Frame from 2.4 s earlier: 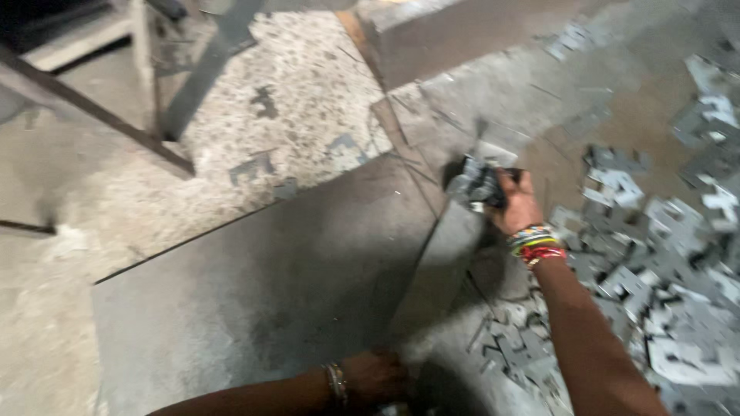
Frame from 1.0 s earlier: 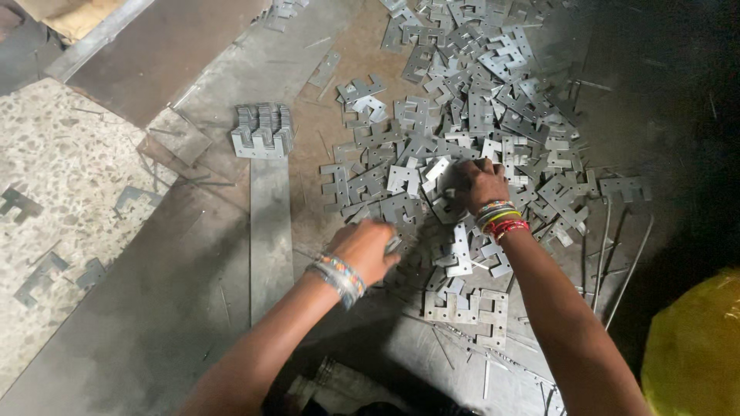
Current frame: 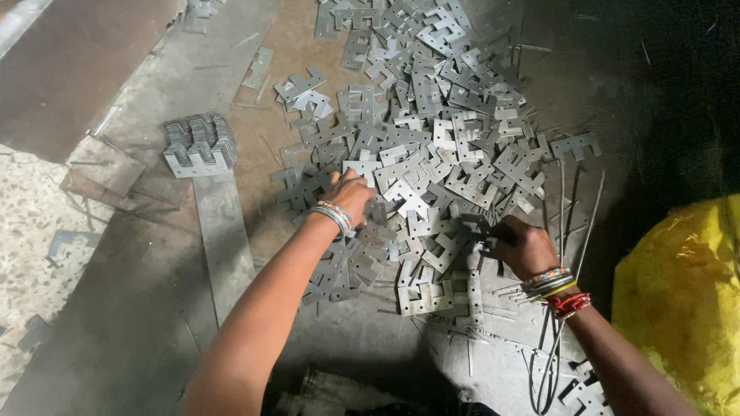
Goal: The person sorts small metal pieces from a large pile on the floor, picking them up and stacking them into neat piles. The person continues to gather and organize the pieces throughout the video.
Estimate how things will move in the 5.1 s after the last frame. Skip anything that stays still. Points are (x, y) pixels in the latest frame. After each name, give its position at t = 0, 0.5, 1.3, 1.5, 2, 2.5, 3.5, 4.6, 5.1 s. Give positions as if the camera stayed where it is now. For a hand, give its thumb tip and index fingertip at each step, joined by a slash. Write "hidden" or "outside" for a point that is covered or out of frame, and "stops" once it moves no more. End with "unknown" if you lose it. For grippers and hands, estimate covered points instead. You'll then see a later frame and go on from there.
stack of E-shaped metal plates: hidden (369, 229) (388, 253) (385, 254) (384, 250) (366, 251) (383, 254) (465, 285) (446, 281)
left hand: (361, 221)/(369, 201) (340, 199)/(382, 194) (353, 210)/(389, 219) (354, 209)/(401, 216) (344, 208)/(392, 225) (343, 216)/(380, 228) (381, 238)/(382, 232) (483, 258)/(479, 263) (448, 243)/(451, 245)
right hand: (497, 239)/(498, 231) (468, 238)/(466, 227) (446, 234)/(425, 206) (446, 234)/(429, 205) (430, 220)/(431, 193) (420, 220)/(421, 201) (452, 209)/(463, 190) outside (538, 295)/(545, 297)

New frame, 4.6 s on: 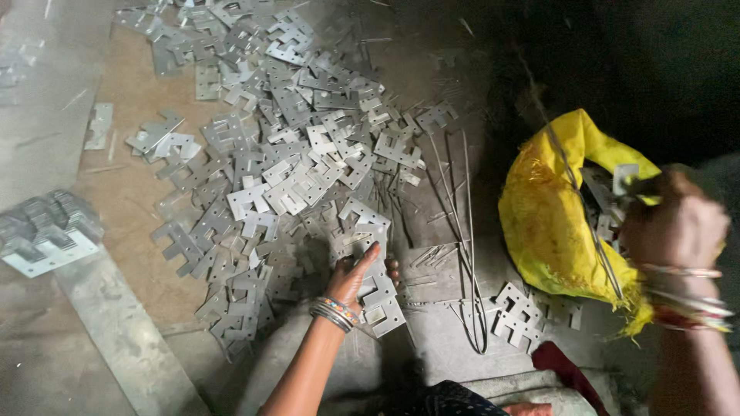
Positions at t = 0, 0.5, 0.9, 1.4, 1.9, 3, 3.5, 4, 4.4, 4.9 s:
stack of E-shaped metal plates: (370, 277) (353, 281) (288, 292) (263, 303) (259, 291) (253, 290) (254, 289) (251, 294) (230, 310) (224, 321)
long thin metal rod: (572, 185) (566, 210) (566, 210) hidden hidden hidden hidden hidden hidden hidden
left hand: (377, 247)/(378, 252) (341, 245)/(348, 244) (283, 268)/(293, 267) (239, 274)/(263, 272) (245, 273)/(261, 264) (241, 274)/(259, 265) (226, 267)/(257, 259) (216, 276)/(249, 264) (174, 297)/(222, 273) (172, 309)/(218, 287)
right hand: (626, 190)/(636, 189) (425, 267)/(428, 268) (337, 225)/(324, 208) (319, 235)/(293, 220) (299, 230)/(292, 210) (269, 215)/(282, 184) (301, 197)/(257, 180) (259, 210)/(244, 194) (252, 236)/(230, 221) (278, 222)/(269, 208)

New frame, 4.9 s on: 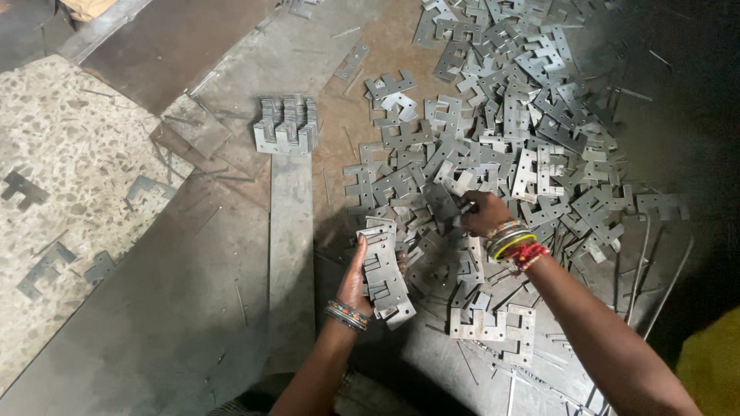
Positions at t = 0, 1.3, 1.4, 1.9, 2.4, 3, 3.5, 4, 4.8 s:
stack of E-shaped metal plates: (384, 272) (346, 277) (348, 274) (352, 280) (348, 277) (340, 280) (324, 289) (340, 286) (371, 289)
left hand: (359, 239)/(391, 243) (324, 260)/(349, 258) (331, 261)/(354, 259) (329, 263)/(353, 258) (322, 262)/(351, 257) (322, 264)/(346, 260) (278, 264)/(322, 257) (319, 266)/(344, 261) (339, 263)/(372, 263)
right hand: (459, 219)/(456, 203) (421, 254)/(411, 235) (414, 250)/(407, 228) (432, 244)/(426, 230) (400, 227)/(404, 208) (383, 223)/(385, 201) (385, 296)/(358, 273) (450, 232)/(445, 218) (426, 282)/(406, 260)

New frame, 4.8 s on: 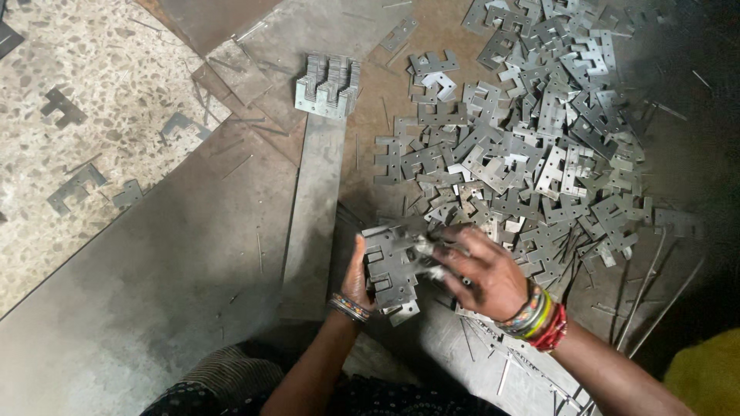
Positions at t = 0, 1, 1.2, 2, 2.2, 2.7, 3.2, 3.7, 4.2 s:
left hand: (363, 239)/(395, 245) (367, 237)/(396, 246) (370, 239)/(395, 247) (379, 255)/(393, 251) (382, 255)/(393, 255) (393, 260)/(405, 259) (392, 251)/(407, 252) (387, 246)/(413, 250) (376, 246)/(402, 250)
right hand: (454, 271)/(439, 247) (481, 256)/(454, 224) (481, 249)/(472, 231) (495, 244)/(479, 222) (488, 234)/(482, 216) (433, 288)/(436, 261) (469, 268)/(461, 247) (462, 275)/(454, 247) (476, 262)/(466, 230)

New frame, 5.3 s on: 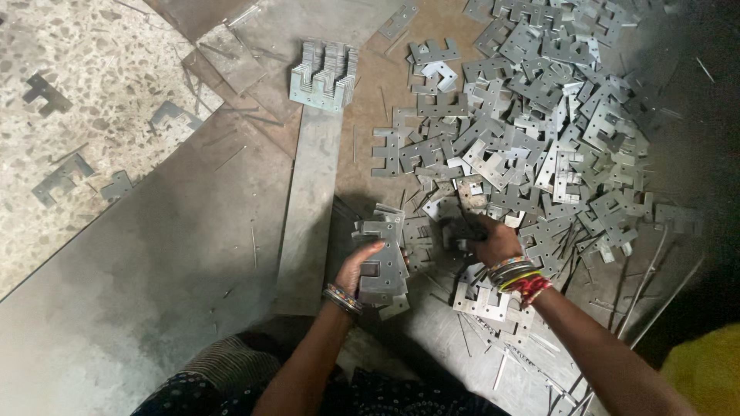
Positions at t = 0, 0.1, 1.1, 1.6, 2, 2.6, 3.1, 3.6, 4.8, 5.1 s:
stack of E-shaped metal plates: (383, 260) (380, 258) (380, 258) (383, 256) (401, 266) (396, 242) (377, 224) (361, 220) (365, 211) (364, 176)
few E-shaped metal plates: hidden hidden hidden (448, 252) (437, 268) (443, 255) (406, 225) hidden (386, 190) (475, 245)
left hand: (377, 242)/(397, 245) (374, 242)/(396, 245) (372, 242)/(392, 243) (373, 241)/(391, 239) (382, 238)/(406, 246) (408, 242)/(409, 229) (358, 238)/(375, 215) (362, 236)/(359, 178) (360, 236)/(359, 192) (357, 198)/(361, 158)
right hand: (465, 242)/(472, 218) (471, 239)/(469, 221) (423, 279)/(422, 243) (469, 255)/(457, 240) (455, 271)/(449, 248) (448, 266)/(445, 250) (402, 258)/(420, 209) (365, 240)/(370, 205) (376, 238)/(394, 187) (468, 258)/(477, 230)

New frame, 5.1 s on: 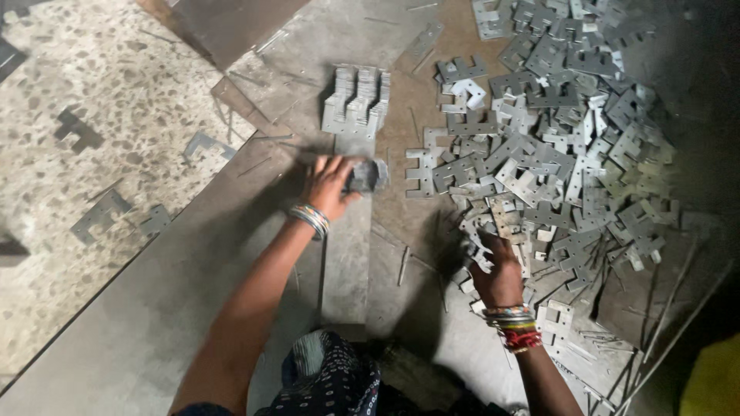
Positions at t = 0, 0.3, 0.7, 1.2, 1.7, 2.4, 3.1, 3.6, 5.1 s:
stack of E-shaped metal plates: (363, 176) (357, 121) stops
few E-shaped metal plates: (478, 245) (490, 280) (484, 259) (511, 84) hidden hidden hidden hidden hidden
small bunch of E-shaped metal plates: hidden hidden hidden hidden (439, 182) (428, 187) (427, 194) (427, 193) (447, 209)
left hand: (356, 198)/(360, 158) (358, 147)/(357, 104) (417, 197)/(421, 183) (430, 180)/(437, 164) (429, 158)/(425, 158) (438, 174)/(444, 173) (408, 153)/(419, 160) (426, 190)/(416, 166) (451, 201)/(459, 196)
right hand: (470, 258)/(480, 230) (491, 283)/(508, 267) (501, 260)/(498, 249) (539, 76)/(533, 53) (531, 200)/(539, 191) (520, 208)/(528, 202) (470, 183)/(471, 161) (508, 179)/(509, 171) (510, 234)/(517, 207)

